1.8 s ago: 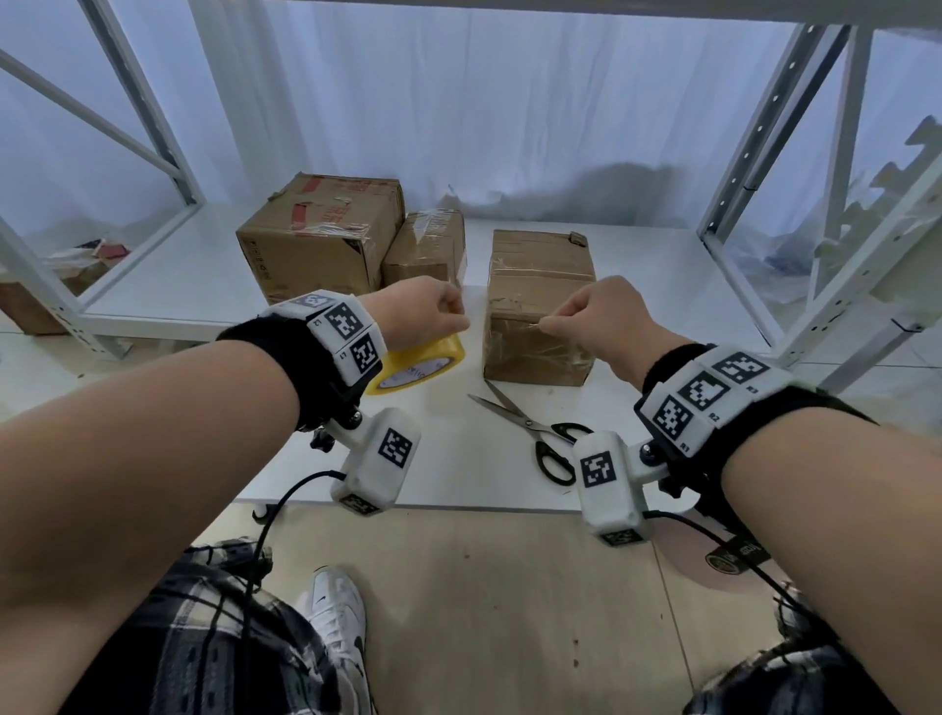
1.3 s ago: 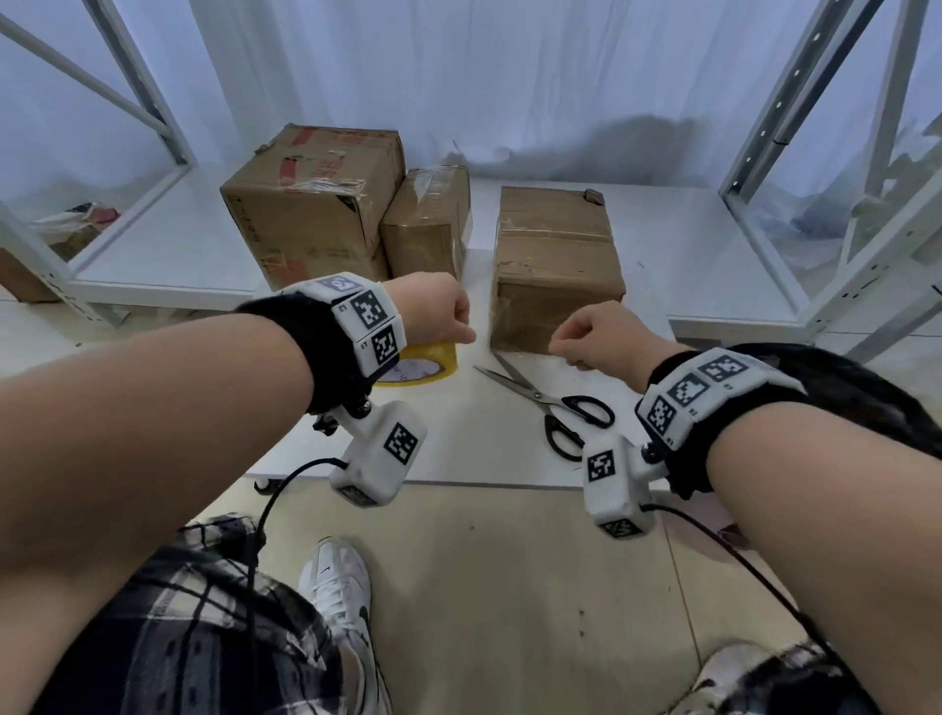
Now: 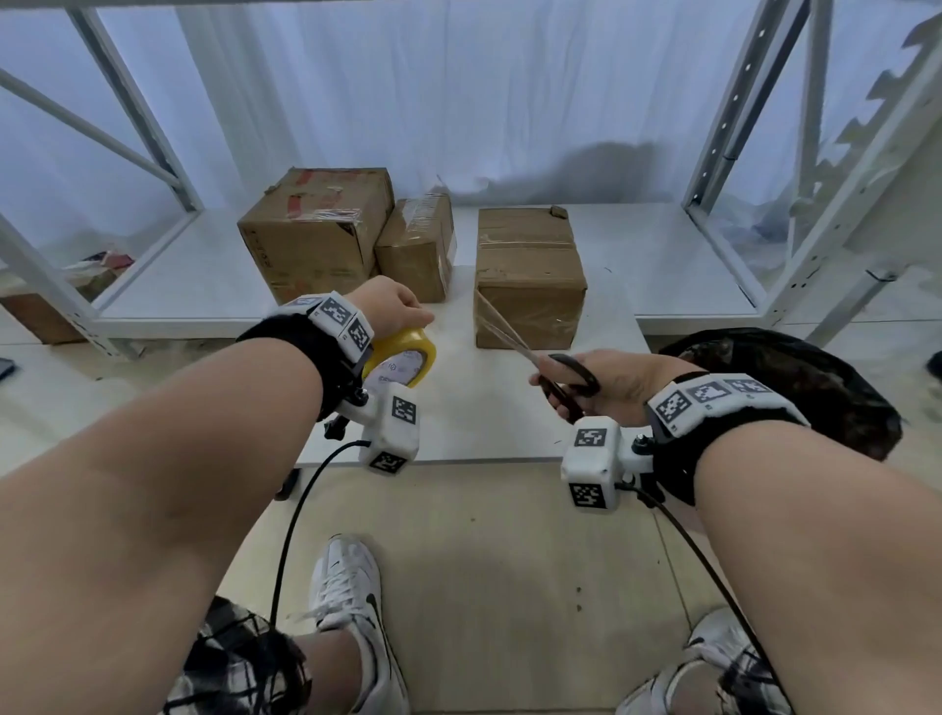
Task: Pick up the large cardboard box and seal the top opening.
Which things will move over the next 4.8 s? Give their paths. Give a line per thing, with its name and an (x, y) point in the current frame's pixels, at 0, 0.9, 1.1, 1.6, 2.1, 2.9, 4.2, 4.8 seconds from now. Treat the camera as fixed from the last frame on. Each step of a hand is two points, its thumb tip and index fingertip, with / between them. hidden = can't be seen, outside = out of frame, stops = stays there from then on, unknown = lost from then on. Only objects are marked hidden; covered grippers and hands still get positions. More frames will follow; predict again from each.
yellow tape roll: (395, 360) (401, 349) (413, 351) (404, 357) (400, 350) (423, 356) (421, 362) (442, 365)
black-handled scissors: (537, 361) (519, 392) (508, 386) (505, 384) (511, 383) (501, 367) (547, 403) (538, 401)
left hand: (436, 311)/(423, 321) (450, 304)/(444, 313) (454, 302)/(450, 311) (450, 308)/(445, 316) (437, 295)/(430, 303) (459, 300)/(456, 310) (472, 319)/(467, 329) (491, 322)/(488, 331)
right hand: (527, 371)/(535, 397) (516, 382)/(510, 420) (516, 371)/(491, 408) (509, 374)/(492, 405) (519, 373)/(496, 405) (497, 357)/(493, 388) (563, 406)/(560, 380) (485, 338)/(486, 331)

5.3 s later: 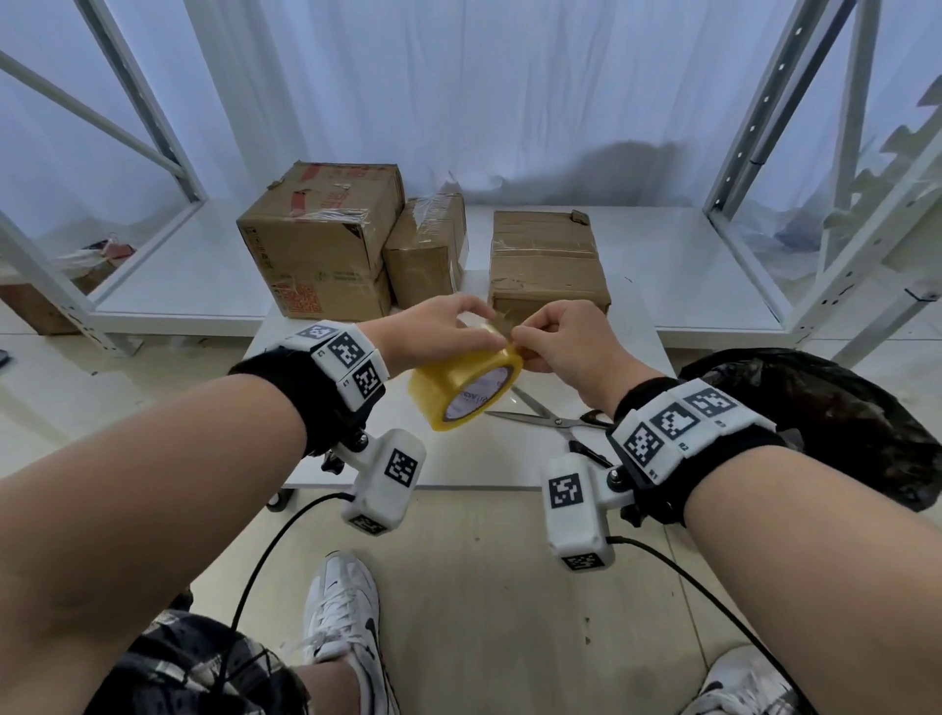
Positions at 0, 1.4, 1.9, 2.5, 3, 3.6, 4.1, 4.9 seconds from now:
yellow tape roll: (465, 385) (441, 293) (449, 295) (450, 299) (448, 317) (450, 320) (480, 327) (468, 336)
left hand: (503, 338)/(502, 321) (490, 255)/(444, 259) (499, 266)/(454, 257) (504, 273)/(456, 263) (495, 271)/(482, 276) (493, 275)/(481, 287) (518, 276)/(497, 296) (511, 286)/(506, 293)
right hand: (516, 331)/(521, 338) (527, 259)/(542, 276) (525, 271)/(544, 284) (538, 259)/(548, 234) (558, 310)/(520, 266) (489, 295)/(491, 256) (520, 313)/(510, 269) (530, 285)/(514, 265)

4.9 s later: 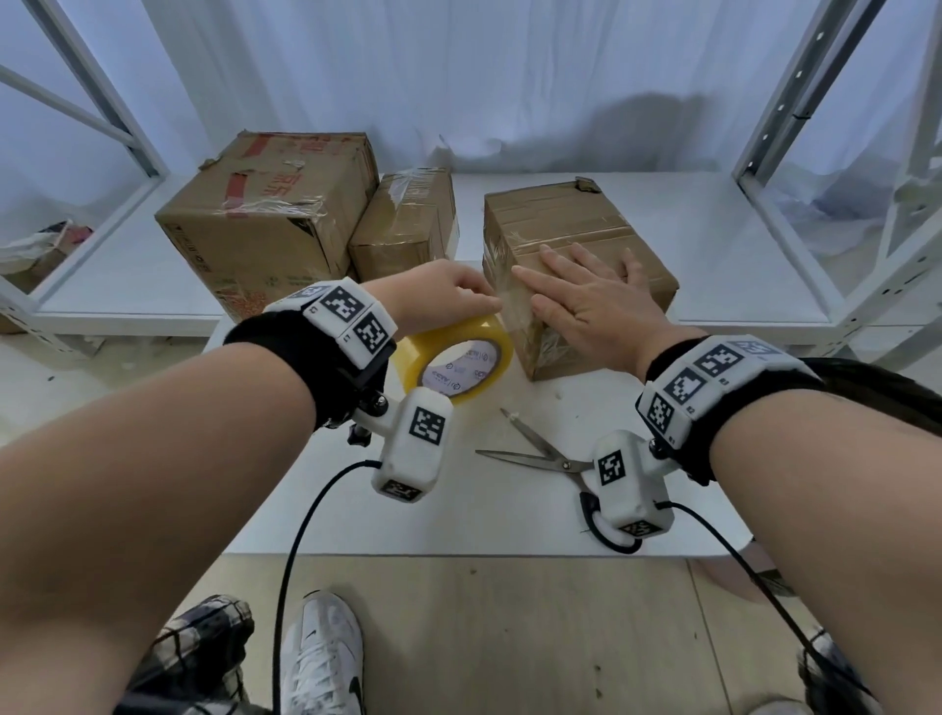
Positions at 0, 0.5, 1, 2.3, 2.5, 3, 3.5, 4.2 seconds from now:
yellow tape roll: (453, 360) (460, 368) (451, 361) (451, 351) (448, 354) (452, 354) (442, 359) (436, 403)
black-handled scissors: (565, 464) (565, 464) (588, 472) (554, 393) (550, 392) (571, 408) (602, 446) (608, 467)
plain brown cardboard box: (574, 273) (570, 282) (574, 293) (574, 293) (574, 293) (574, 293) (574, 293) (558, 322)
left hand: (507, 297)/(502, 303) (506, 302)/(492, 309) (498, 294)/(478, 309) (499, 290)/(484, 296) (493, 291)/(482, 297) (496, 295)/(489, 296) (491, 304)/(481, 307) (505, 367)/(493, 366)
right hand: (531, 294)/(512, 265) (560, 354)/(575, 338) (615, 491)/(600, 441) (525, 363)/(542, 409) (525, 370)/(538, 404) (540, 414)/(561, 417) (564, 485)/(585, 445) (637, 510)/(622, 456)

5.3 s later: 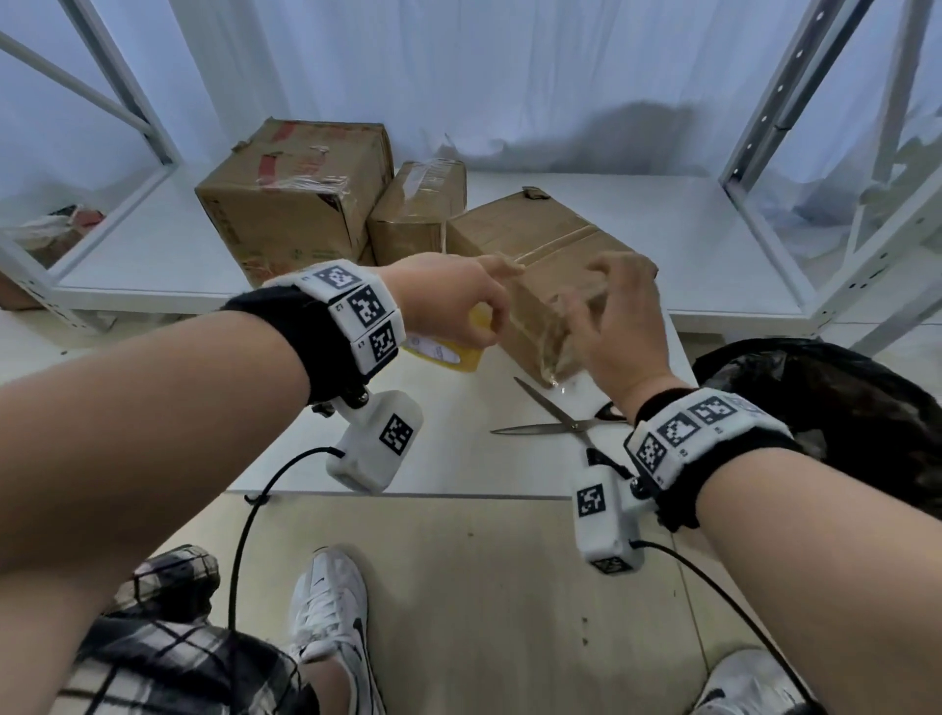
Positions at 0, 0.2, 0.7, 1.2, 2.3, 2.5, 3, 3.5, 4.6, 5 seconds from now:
yellow tape roll: (446, 342) (449, 352) (461, 355) (463, 356) (466, 357) (490, 349) (467, 318) (481, 388) (567, 407) (571, 397)
left hand: (495, 338)/(496, 341) (495, 350)/(490, 354) (505, 346)/(498, 351) (507, 343)/(500, 348) (544, 322)/(538, 312) (540, 291)/(520, 270) (537, 279)/(525, 271) (540, 307)/(528, 316) (588, 399)/(575, 321) (589, 389)/(579, 323)
right hand: (562, 292)/(582, 276) (540, 363)/(573, 373) (573, 414)/(588, 414) (632, 375)/(613, 371) (540, 326)/(548, 337) (555, 291)/(563, 302) (582, 267)/(594, 282) (577, 257)/(598, 248) (635, 289)/(652, 300) (621, 272)/(634, 280)

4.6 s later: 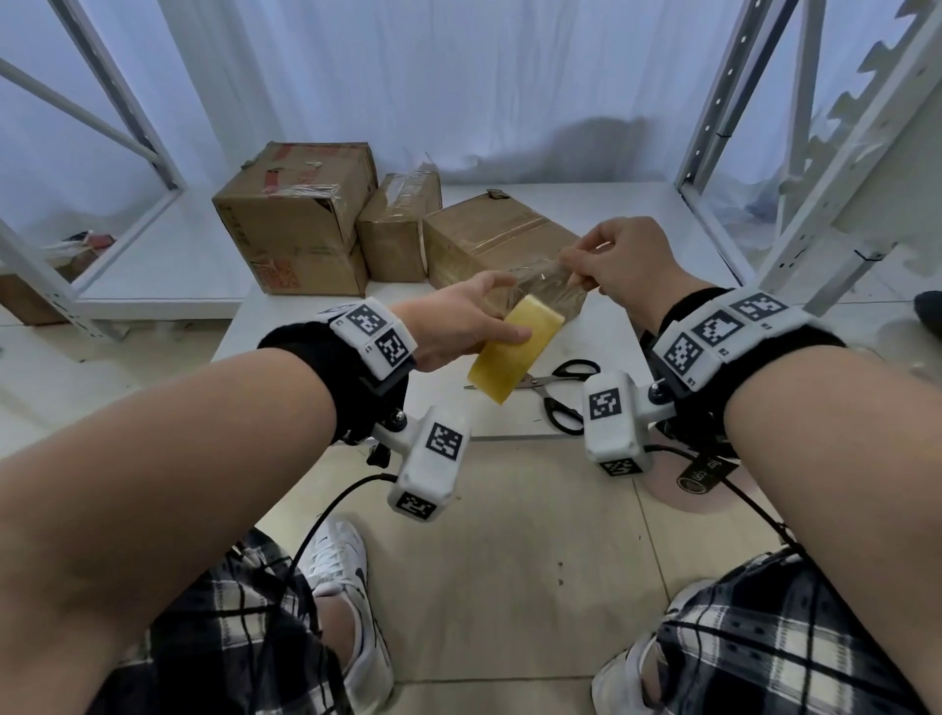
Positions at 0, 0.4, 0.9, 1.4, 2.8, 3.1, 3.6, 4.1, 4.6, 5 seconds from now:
yellow tape roll: (515, 348) (517, 340) (522, 328) (547, 327) (572, 321) (575, 322) (570, 325) (564, 317) (547, 299) (525, 310)
plain brown cardboard box: (503, 262) (503, 262) (503, 262) (503, 262) (503, 262) (503, 262) (503, 262) (508, 254) (522, 244) (523, 240)
left hand: (527, 336)/(520, 283) (527, 328)/(523, 284) (546, 265)/(527, 268) (560, 238)/(541, 260) (501, 244)/(493, 258) (502, 241)/(492, 253) (496, 253)/(476, 252) (526, 272)/(524, 251) (516, 261)/(523, 236) (520, 259)/(525, 235)
right hand: (562, 254)/(573, 260) (546, 238)/(556, 244) (539, 240)/(535, 238) (524, 308)/(578, 243) (530, 289)/(512, 281) (531, 290)/(512, 281) (529, 297)/(516, 288) (538, 320)/(539, 276) (513, 276)/(537, 248) (506, 284)/(512, 302)

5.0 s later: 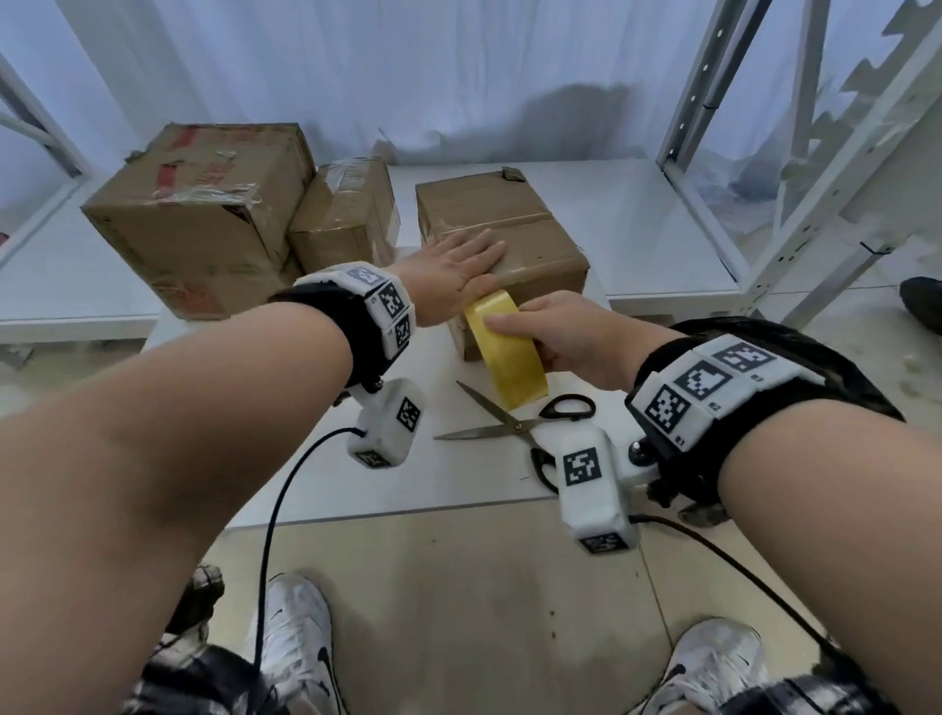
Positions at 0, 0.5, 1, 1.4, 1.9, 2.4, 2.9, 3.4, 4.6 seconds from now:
yellow tape roll: (506, 349) (470, 352) (412, 326) (396, 369) (406, 366) (409, 364) (411, 364) (412, 367) (413, 360)
black-handled scissors: (520, 427) (520, 427) (520, 427) (520, 427) (520, 427) (520, 427) (519, 422) (568, 370) (507, 329)
left hand: (496, 278)/(501, 244) (467, 286)/(458, 321) (391, 251)/(389, 249) (417, 298)/(393, 321) (425, 302)/(407, 312) (430, 299)/(415, 321) (441, 324)/(396, 301) (449, 320)/(400, 302) (427, 299)/(404, 308)
right hand: (480, 320)/(489, 337) (473, 292)/(467, 322) (474, 307)/(435, 254) (507, 299)/(442, 240) (493, 309)/(428, 270) (491, 322)/(443, 271) (547, 466)/(541, 412) (554, 387)/(568, 369) (483, 342)/(503, 352)

